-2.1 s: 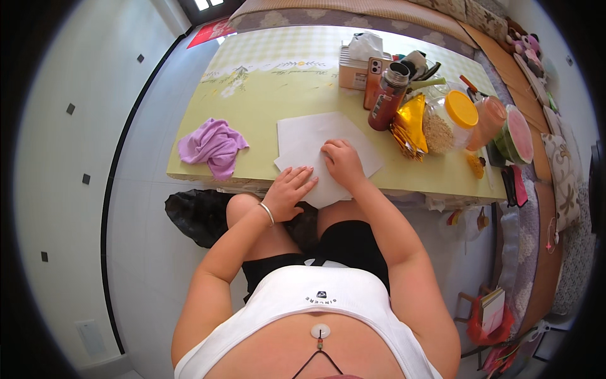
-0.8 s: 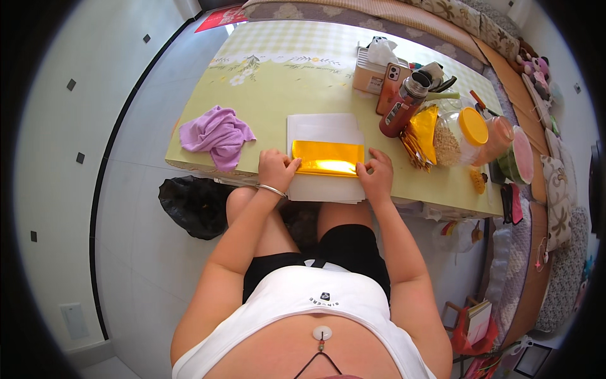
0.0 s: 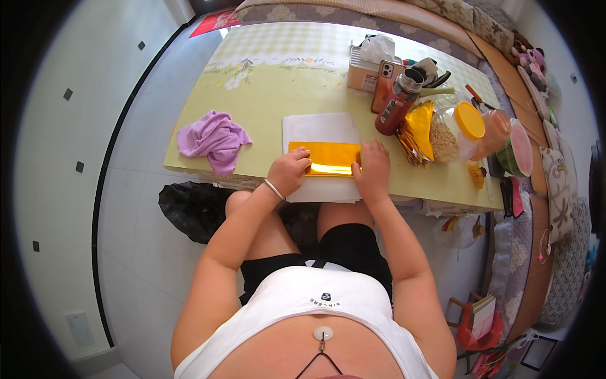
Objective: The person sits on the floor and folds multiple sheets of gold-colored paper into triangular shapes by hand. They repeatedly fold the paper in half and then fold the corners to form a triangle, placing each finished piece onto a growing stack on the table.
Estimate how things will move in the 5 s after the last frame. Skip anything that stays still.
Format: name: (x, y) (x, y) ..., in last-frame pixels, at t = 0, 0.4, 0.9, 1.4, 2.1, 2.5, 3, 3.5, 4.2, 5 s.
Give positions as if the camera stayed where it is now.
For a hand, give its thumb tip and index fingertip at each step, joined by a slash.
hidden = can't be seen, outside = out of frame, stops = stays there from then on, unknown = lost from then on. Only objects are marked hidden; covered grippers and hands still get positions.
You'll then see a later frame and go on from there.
gold foil paper sheet with white back: (327, 159) (325, 160) (323, 163) (323, 164) (328, 178) (326, 178) (326, 180) stops
left hand: (309, 169)/(309, 162) (296, 172)/(291, 159) (293, 153)/(292, 147) (294, 153)/(293, 156) (300, 168)/(292, 171) (302, 183)/(294, 176) (302, 178)/(293, 176) (302, 181)/(293, 180) (309, 190)/(304, 166) (300, 185)/(293, 179)
right hand: (353, 162)/(362, 147) (335, 196)/(346, 168) (355, 157)/(359, 146) (356, 154)/(354, 158) (356, 173)/(361, 180) (357, 172)/(361, 178) (356, 178)/(363, 183) (355, 177)/(363, 177) (331, 204)/(329, 178) (347, 192)/(343, 176)

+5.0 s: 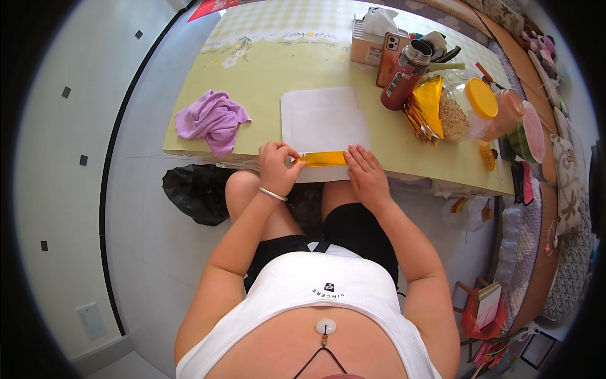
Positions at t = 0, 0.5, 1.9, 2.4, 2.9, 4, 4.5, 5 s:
gold foil paper sheet with white back: (326, 159) (324, 160) (324, 152) (322, 142) (329, 122) (337, 137) (340, 136) (341, 135)
left hand: (303, 163)/(294, 157) (296, 161)/(288, 161) (297, 153)/(300, 146) (308, 142)/(312, 139) (321, 152)/(323, 142) (311, 136)/(305, 131) (346, 173)/(341, 137) (348, 172)/(343, 134)
right hand: (351, 169)/(348, 152) (352, 169)/(347, 152) (352, 162)/(350, 151) (358, 157)/(360, 135) (351, 161)/(350, 155) (360, 134)/(369, 136) (364, 131)/(371, 135) (364, 130)/(369, 133)

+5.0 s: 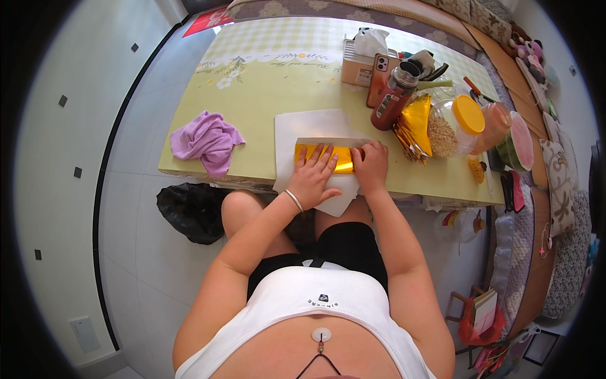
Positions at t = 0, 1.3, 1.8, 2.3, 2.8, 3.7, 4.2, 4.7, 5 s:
gold foil paper sheet with white back: (332, 155) (327, 150) (324, 150) (321, 147) (320, 146) (320, 157) stops
left hand: (339, 191)/(334, 155) (325, 176)/(324, 168) (330, 179)/(329, 171) (333, 165)/(325, 169) (330, 164)/(325, 169) (302, 185)/(303, 169) (298, 182)/(304, 173) (297, 160)/(290, 161) (303, 157)/(293, 156)
right hand: (354, 150)/(360, 153) (351, 184)/(349, 170) (345, 177)/(346, 167) (342, 171)/(349, 154) (328, 197)/(338, 161) (332, 194)/(328, 170) (323, 181)/(328, 172) (315, 174)/(322, 172) (316, 172)/(320, 165)

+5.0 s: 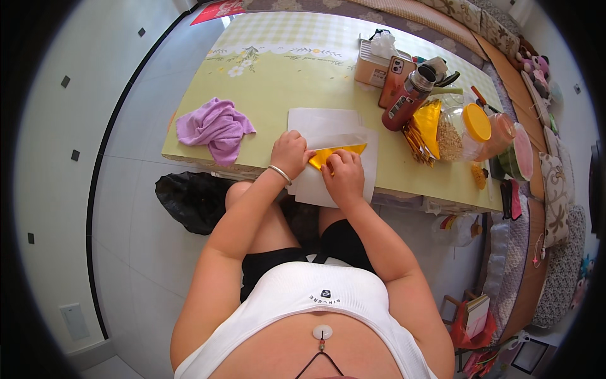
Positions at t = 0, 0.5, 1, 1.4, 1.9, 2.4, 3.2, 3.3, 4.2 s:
gold foil paper sheet with white back: (328, 153) (328, 152) (329, 151) (330, 156) (333, 159) (332, 155) (327, 132) (328, 135) (344, 152)
left hand: (312, 151)/(302, 149) (312, 151)/(305, 146) (315, 170)/(312, 159) (316, 152)/(317, 134) (309, 169)/(314, 151) (306, 158)/(302, 156) (292, 138)/(293, 132) (292, 138)/(294, 133) (312, 160)/(312, 157)
right hand: (325, 167)/(329, 160) (327, 165)/(323, 151) (325, 167)/(324, 151) (342, 157)/(343, 137) (346, 167)/(353, 143) (354, 163)/(358, 142) (361, 143)/(360, 141) (361, 145)/(360, 144) (372, 160)/(372, 160)

